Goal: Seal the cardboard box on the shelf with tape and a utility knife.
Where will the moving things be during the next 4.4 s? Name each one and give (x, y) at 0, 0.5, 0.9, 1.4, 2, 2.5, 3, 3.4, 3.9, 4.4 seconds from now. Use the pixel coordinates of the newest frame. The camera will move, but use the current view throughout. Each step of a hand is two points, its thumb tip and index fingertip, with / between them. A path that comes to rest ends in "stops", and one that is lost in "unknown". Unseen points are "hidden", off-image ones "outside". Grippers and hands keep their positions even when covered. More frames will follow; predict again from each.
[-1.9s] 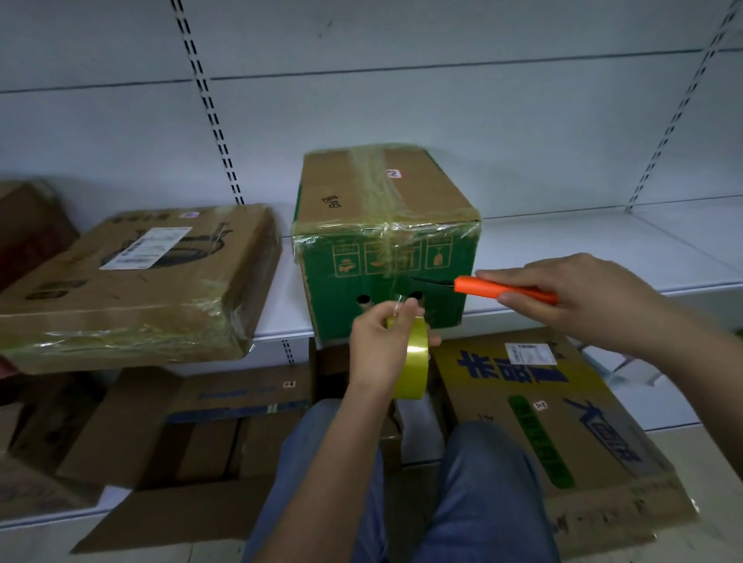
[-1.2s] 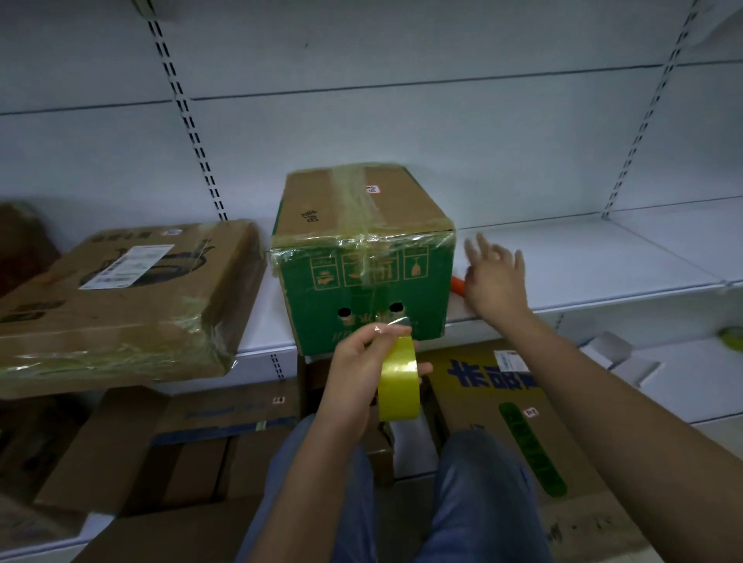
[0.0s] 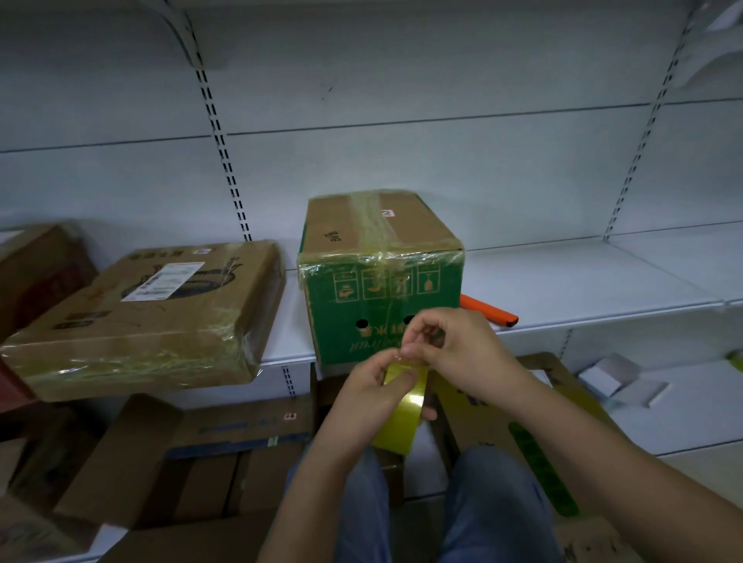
green and brown fruit box: (380, 270) (380, 270) (380, 270) (380, 270) (380, 270) (400, 272) (457, 253) (450, 262) (476, 264) (476, 264)
yellow tape roll: (399, 409) (288, 312) (254, 264) (281, 271) (301, 273) (317, 274) (457, 319) (433, 348) (415, 332) (405, 339)
orange utility knife: (484, 310) (484, 310) (484, 310) (484, 310) (484, 310) (493, 290) (515, 172) (511, 173) (471, 292) (487, 323)
left hand: (415, 369)/(426, 360) (334, 316)/(332, 265) (277, 291)/(292, 229) (304, 288)/(312, 245) (331, 265)/(351, 231) (355, 266)/(350, 232) (514, 282)/(480, 243) (469, 310)/(462, 299) (450, 296)/(442, 311) (444, 302)/(432, 317)
right hand: (398, 348)/(401, 346) (480, 211)/(486, 216) (483, 224)/(485, 230) (483, 240)/(481, 246) (454, 264)/(446, 225) (498, 300)/(499, 297) (523, 220)/(525, 202) (528, 227)/(528, 208) (484, 360)/(465, 273) (506, 419)/(490, 320)

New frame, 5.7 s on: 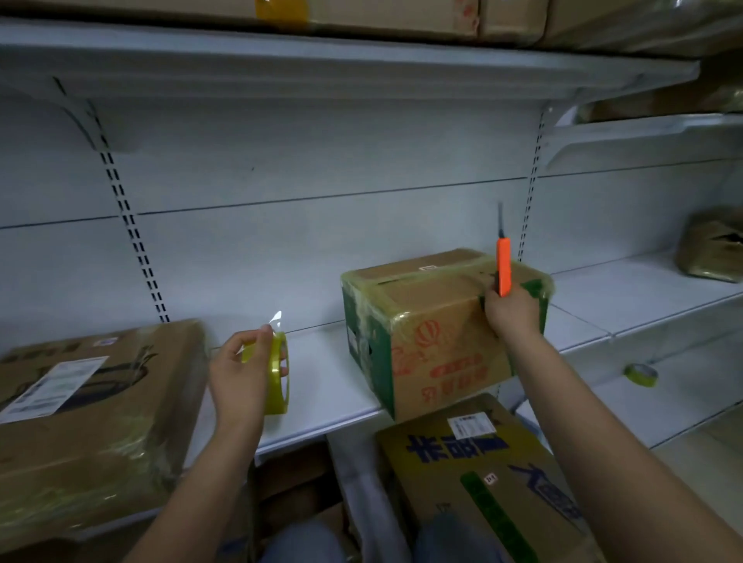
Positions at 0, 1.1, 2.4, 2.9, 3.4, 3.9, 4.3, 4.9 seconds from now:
green and brown fruit box: (441, 329) (383, 343) (381, 344) (381, 344) (401, 334) (399, 331) (408, 325) (411, 322)
yellow tape roll: (269, 373) (264, 390) (233, 350) (268, 350) (318, 384) (324, 386) (387, 401) (404, 400)
orange utility knife: (503, 258) (416, 241) (532, 264) (489, 306) (494, 274) (501, 266) (487, 278) (469, 275)
left hand: (267, 325)/(273, 335) (316, 335)/(305, 352) (291, 365)/(247, 334) (317, 349)/(287, 318) (372, 351)/(369, 304) (376, 334)/(376, 297) (436, 331)/(413, 295) (434, 349)/(391, 309)
right hand: (489, 289)/(489, 296) (425, 263)/(424, 263) (486, 301)/(500, 309) (463, 317)/(466, 327) (488, 288)/(491, 298) (488, 281)/(493, 311) (467, 291)/(493, 291) (451, 296)/(473, 300)

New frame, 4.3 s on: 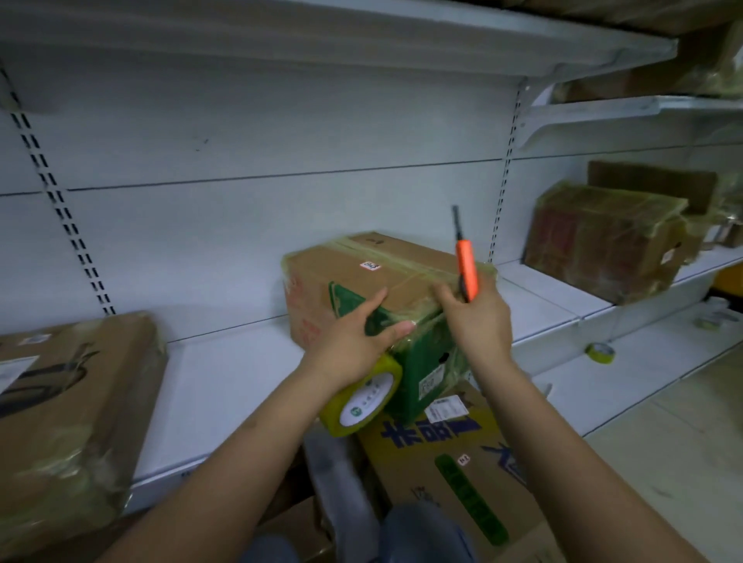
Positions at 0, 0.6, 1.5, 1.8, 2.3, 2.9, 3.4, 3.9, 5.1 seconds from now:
green and brown fruit box: (383, 313) (386, 309) (398, 318) stops
yellow tape roll: (361, 396) (380, 392) (360, 398) (349, 409) (342, 425) (299, 472) (327, 477) (337, 470) (339, 450)
orange utility knife: (466, 262) (448, 259) (428, 385) (433, 354) (404, 300) (324, 373) (293, 371) (310, 363) (430, 305)
left hand: (413, 320)/(388, 281) (411, 338)/(364, 296) (380, 364)/(382, 369) (371, 368)/(371, 375) (352, 385)/(356, 391) (299, 437)/(306, 445) (313, 421)/(317, 431) (312, 413)/(318, 440) (327, 390)/(314, 393)
right hand: (445, 276)/(470, 277) (428, 282)/(451, 286) (432, 396)/(442, 383) (431, 378)/(439, 364) (404, 322)/(418, 303) (302, 413)/(308, 419) (302, 406)/(312, 401) (308, 401)/(321, 394) (418, 325)/(420, 326)

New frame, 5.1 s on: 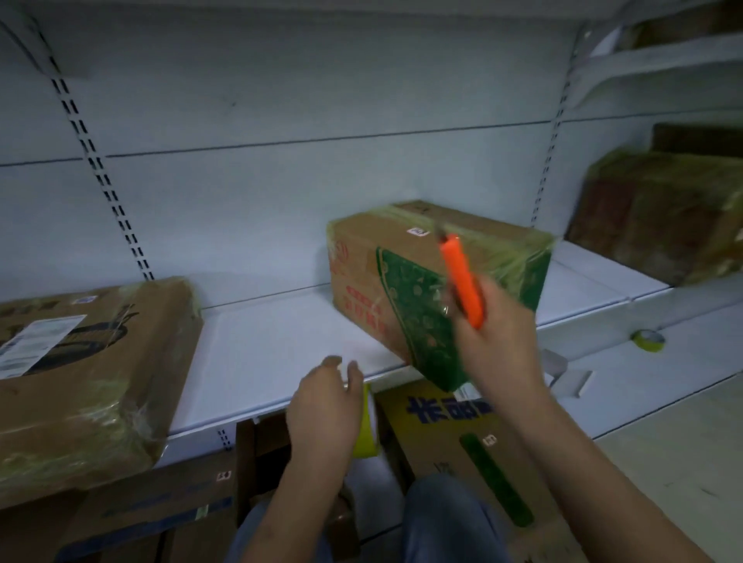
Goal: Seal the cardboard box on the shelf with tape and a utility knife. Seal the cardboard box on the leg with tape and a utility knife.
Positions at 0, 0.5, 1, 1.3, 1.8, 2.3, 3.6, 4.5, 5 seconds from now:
green and brown fruit box: (432, 288) (419, 276) (356, 289) (302, 294) (253, 317) (229, 319) stops
orange utility knife: (460, 276) (556, 249) (466, 290) (391, 229) (352, 290) (453, 341) (697, 448) (602, 435) (581, 383)
brown carton with blue lettering and green stripe: (482, 464) (482, 464) (482, 464) (482, 464) (482, 464) (482, 464) (565, 458) (527, 459) (499, 414)
left hand: (350, 360)/(338, 363) (428, 311)/(410, 269) (335, 296)/(290, 266) (228, 330)/(237, 338) (224, 336)/(191, 293) (319, 452)/(320, 450) (477, 431)/(480, 427) (485, 468)/(483, 430) (473, 426)/(466, 388)
right hand: (446, 297)/(448, 298) (529, 247)/(520, 240) (442, 284)/(431, 284) (358, 251)/(343, 241) (322, 300)/(312, 285) (436, 367)/(435, 370) (686, 458)/(684, 466) (575, 452)/(581, 444) (542, 383)/(589, 374)

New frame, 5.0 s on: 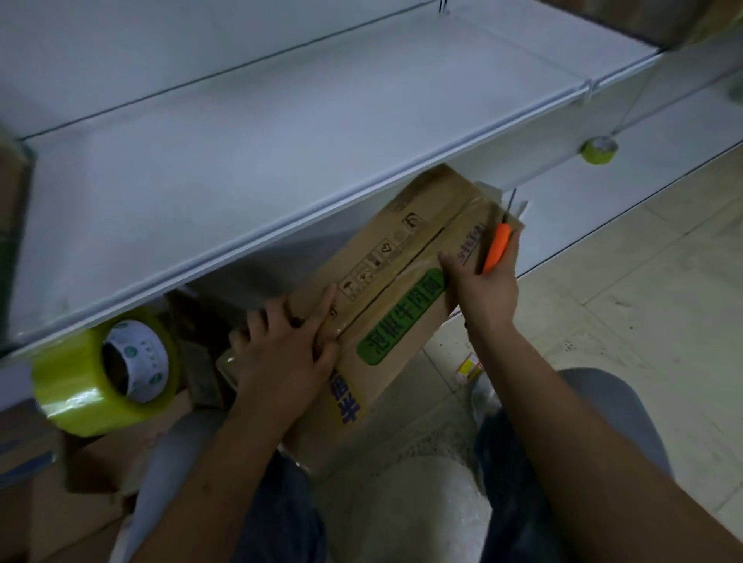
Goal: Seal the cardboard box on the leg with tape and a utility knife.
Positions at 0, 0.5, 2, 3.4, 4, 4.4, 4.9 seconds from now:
yellow tape roll: (107, 371) (107, 371) (119, 388) (401, 348) (362, 350) (363, 350) (342, 373)
orange utility knife: (499, 240) (350, 259) (271, 149) stops
brown carton with blue lettering and green stripe: (377, 308) (327, 384) (310, 442) (328, 399) (356, 419) (341, 456) (353, 469)
left hand: (333, 335)/(326, 279) (322, 379)/(296, 373) (44, 349)/(52, 372) (333, 328)/(265, 312) (389, 422)/(325, 405) (411, 418)/(383, 380) (331, 414)/(345, 414)
right hand: (443, 250)/(513, 224) (301, 276)/(332, 293) (126, 246)/(121, 232) (375, 264)/(352, 268) (290, 288)/(279, 296) (283, 291)/(271, 292) (264, 277)/(261, 291)

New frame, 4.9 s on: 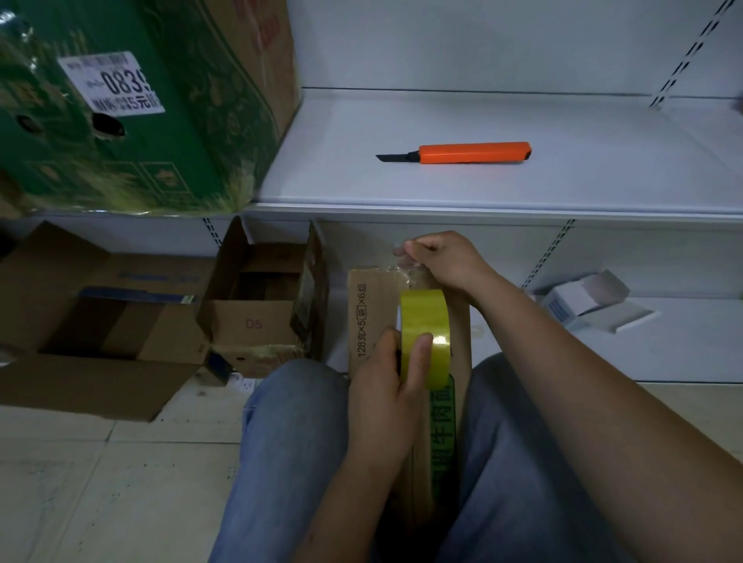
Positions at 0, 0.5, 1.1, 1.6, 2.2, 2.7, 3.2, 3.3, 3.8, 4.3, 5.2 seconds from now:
yellow tape roll: (424, 338) (427, 337) (423, 297) (423, 368) (421, 397) (425, 444) (421, 344) (420, 317) (421, 317) (421, 328) (438, 503)
brown carton with blue lettering and green stripe: (412, 395) (412, 395) (418, 383) (420, 362) (417, 385) (417, 396) (418, 353) (417, 344) (420, 342) (421, 352) (433, 374)
left hand: (427, 338)/(425, 355) (432, 333)/(435, 352) (419, 275)/(444, 308) (435, 330)/(452, 356) (423, 343)/(446, 377) (442, 384)/(448, 413) (432, 304)/(438, 324) (421, 288)/(434, 307) (420, 293)/(440, 319) (420, 302)/(442, 327) (445, 430)/(449, 448)
right hand: (404, 241)/(394, 250) (402, 255)/(412, 255) (412, 253)/(399, 249) (388, 221)/(418, 196) (397, 296)/(402, 246) (394, 326)/(402, 259) (407, 285)/(401, 239) (417, 277)/(402, 233) (408, 279)/(408, 231) (422, 275)/(420, 267) (411, 369)/(407, 326)

